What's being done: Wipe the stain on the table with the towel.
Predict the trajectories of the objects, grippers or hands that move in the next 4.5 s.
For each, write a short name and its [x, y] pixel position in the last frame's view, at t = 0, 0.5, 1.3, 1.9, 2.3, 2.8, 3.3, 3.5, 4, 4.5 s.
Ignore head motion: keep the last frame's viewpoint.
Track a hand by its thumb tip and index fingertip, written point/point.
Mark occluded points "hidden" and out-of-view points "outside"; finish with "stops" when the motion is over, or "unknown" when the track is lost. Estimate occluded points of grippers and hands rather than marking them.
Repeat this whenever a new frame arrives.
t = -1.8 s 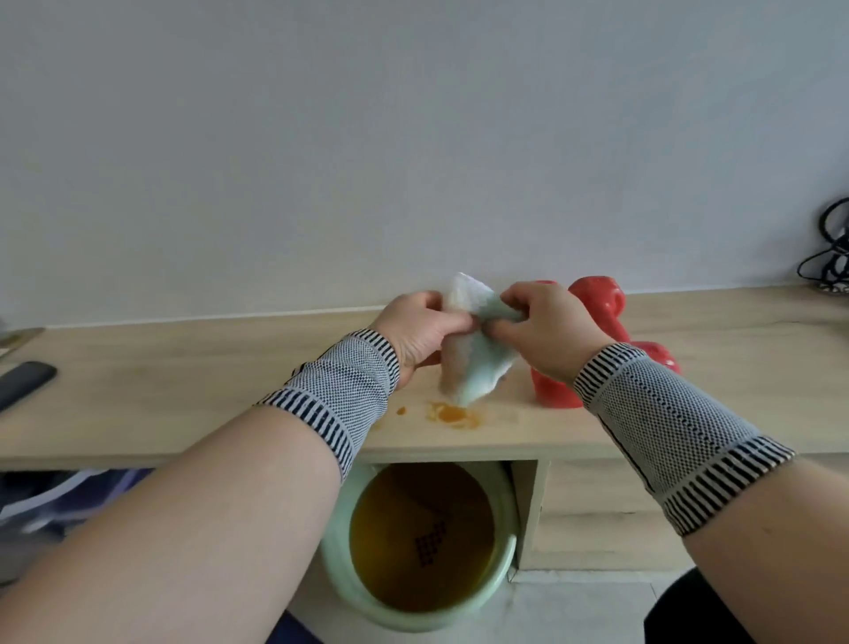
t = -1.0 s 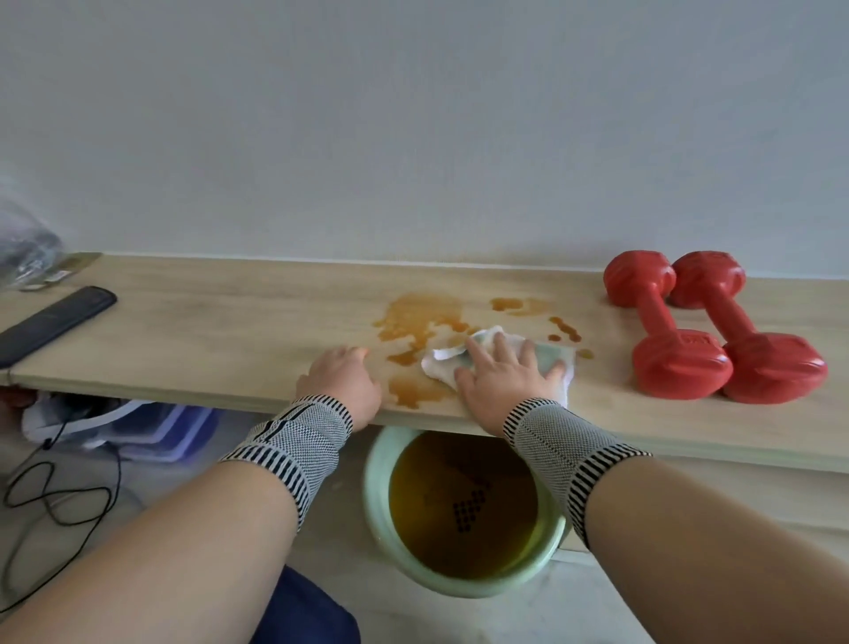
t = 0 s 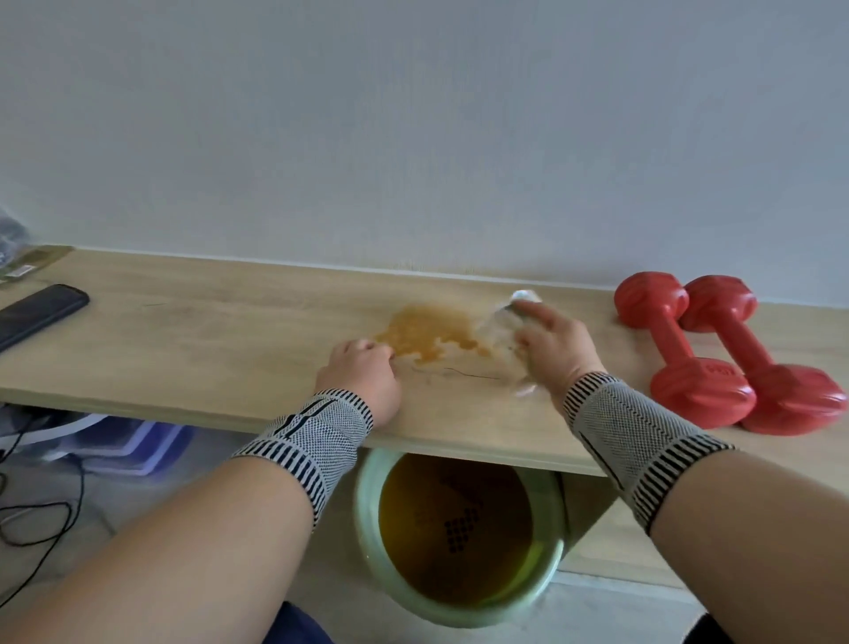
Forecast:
white and green towel: [508, 339] [496, 321] [395, 318] [413, 312] [400, 358] [379, 365] [492, 375] [434, 369] [551, 319] [575, 403]
left hand: [389, 371]/[391, 344] [376, 348]/[374, 318] [357, 353]/[360, 324] [346, 343]/[353, 318] [327, 351]/[332, 324] [321, 392]/[333, 360] [368, 402]/[379, 362] [387, 385]/[390, 363] [453, 362]/[461, 327] [456, 421]/[467, 414]
right hand: [521, 336]/[511, 306] [492, 337]/[507, 317] [394, 348]/[393, 312] [415, 312]/[414, 292] [395, 361]/[391, 337] [337, 401]/[339, 364] [479, 416]/[462, 358] [428, 416]/[393, 368] [530, 341]/[531, 313] [551, 440]/[559, 388]

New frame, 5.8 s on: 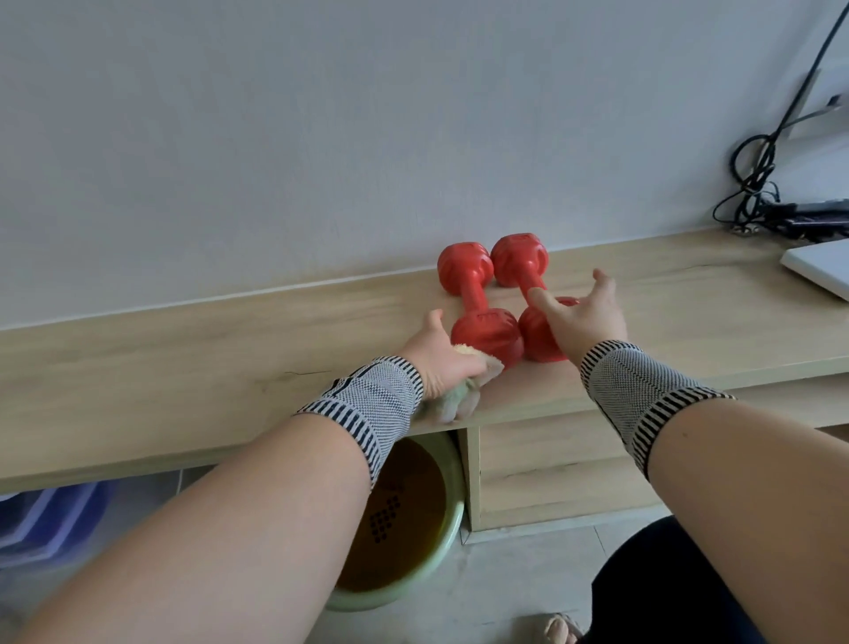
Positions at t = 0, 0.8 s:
white and green towel: [464, 388] [337, 418]
red dumbbell: [476, 301] [349, 316]
red dumbbell: [533, 291] [410, 307]
left hand: [488, 365]/[438, 307] [360, 375]/[306, 352]
right hand: [537, 289]/[596, 271] [383, 319]/[454, 287]

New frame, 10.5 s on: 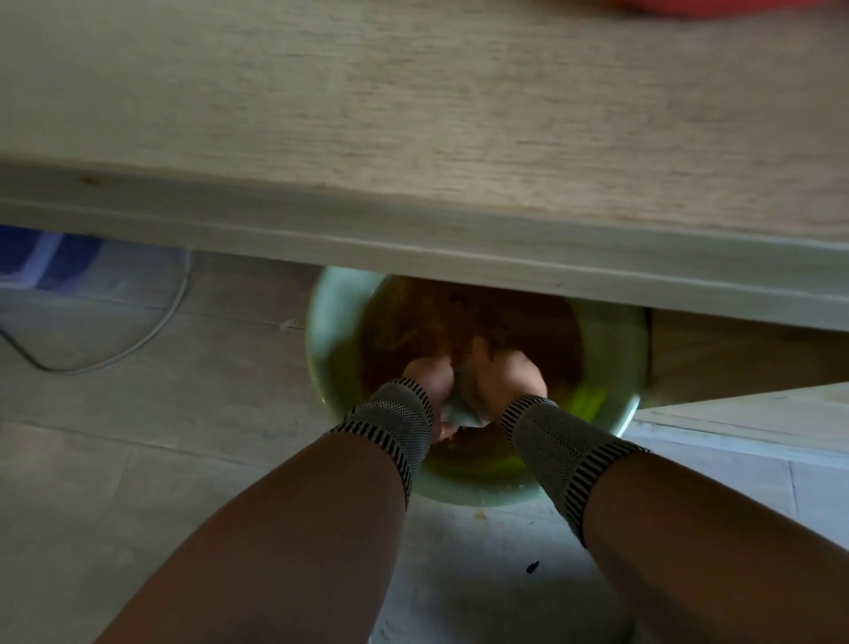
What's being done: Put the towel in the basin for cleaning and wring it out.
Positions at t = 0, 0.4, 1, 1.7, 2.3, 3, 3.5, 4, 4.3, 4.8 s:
white and green towel: [463, 398] [461, 403] [458, 411] [476, 404] [520, 356] [503, 357] [506, 346] [516, 362] [510, 368] [526, 345]

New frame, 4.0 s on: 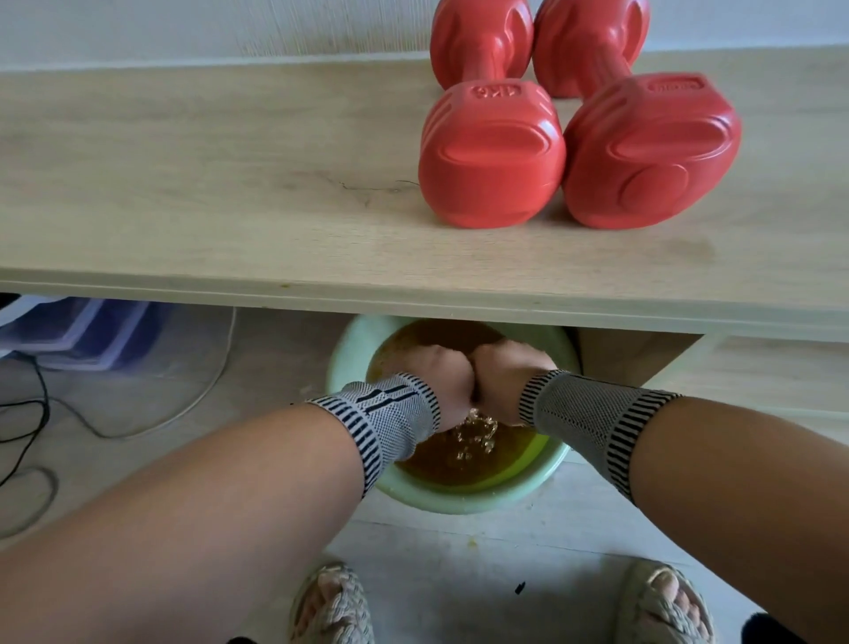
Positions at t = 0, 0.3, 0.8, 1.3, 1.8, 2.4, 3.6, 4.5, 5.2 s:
white and green towel: [475, 388] [472, 393] [471, 367] [471, 380] [467, 390] [469, 386] [491, 420] [527, 447] [571, 504]
left hand: [463, 383]/[452, 396] [471, 398]/[466, 367] [480, 413]/[451, 404] [462, 382]/[453, 384] [457, 374]/[453, 378] [477, 419]/[460, 390] [402, 360]/[412, 395] [515, 451]/[534, 383] [542, 480]/[493, 486]
right hand: [473, 383]/[480, 387] [472, 422]/[472, 400] [461, 382]/[457, 346] [473, 375]/[476, 374] [458, 396]/[472, 401] [464, 381]/[465, 373] [539, 442]/[525, 412] [592, 399]/[580, 409] [606, 411]/[590, 441]

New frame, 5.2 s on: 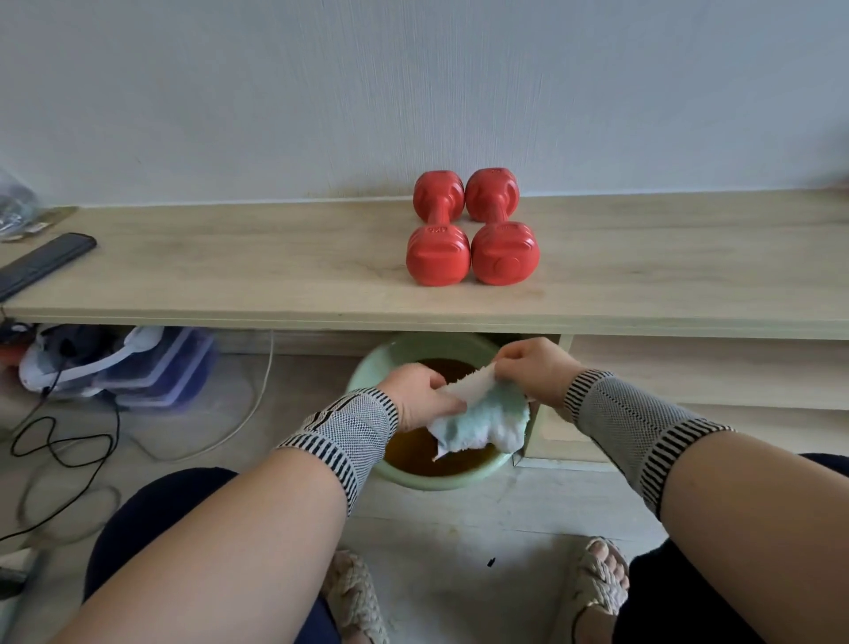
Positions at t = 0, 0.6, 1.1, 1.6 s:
white and green towel: [482, 413] [463, 384] [487, 394] [498, 446]
left hand: [468, 403]/[445, 410] [443, 360]/[464, 366] [455, 389]/[462, 395] [491, 467]/[483, 471]
right hand: [495, 366]/[486, 378] [506, 373]/[502, 377] [511, 369]/[504, 387] [528, 428]/[507, 415]

